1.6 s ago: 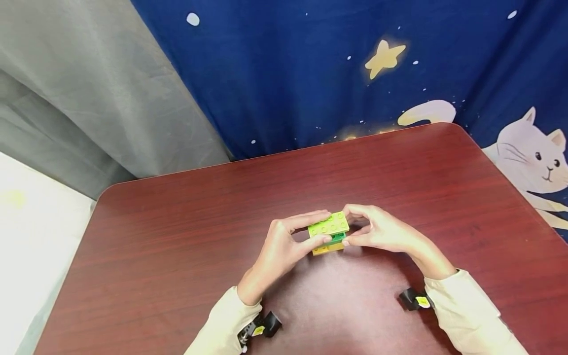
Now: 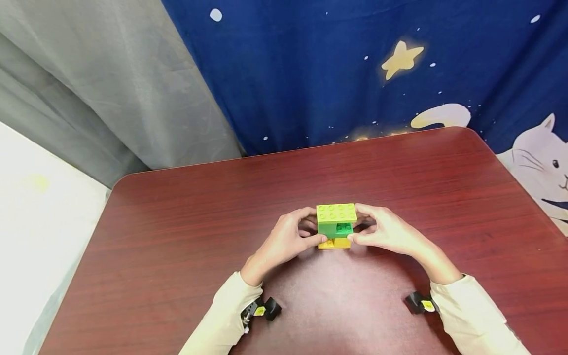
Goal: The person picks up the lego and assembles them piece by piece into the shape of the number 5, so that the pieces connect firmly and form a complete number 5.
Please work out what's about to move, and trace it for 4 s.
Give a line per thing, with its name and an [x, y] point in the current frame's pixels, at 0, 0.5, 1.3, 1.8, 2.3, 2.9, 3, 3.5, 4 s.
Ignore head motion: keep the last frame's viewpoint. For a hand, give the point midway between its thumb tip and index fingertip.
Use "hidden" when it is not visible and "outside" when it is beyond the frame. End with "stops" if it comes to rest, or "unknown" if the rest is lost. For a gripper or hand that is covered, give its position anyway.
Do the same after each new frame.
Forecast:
green and yellow lego number 5: [335, 229] [334, 225] [334, 227] [335, 230] [332, 223] [328, 219] [328, 220] [328, 228] [328, 230]
left hand: [321, 229] [317, 216] [312, 217] [312, 219] [308, 216] [305, 215] [305, 216] [306, 222] [309, 224]
right hand: [343, 230] [342, 226] [343, 227] [344, 231] [343, 224] [340, 231] [339, 233] [338, 242] [338, 243]

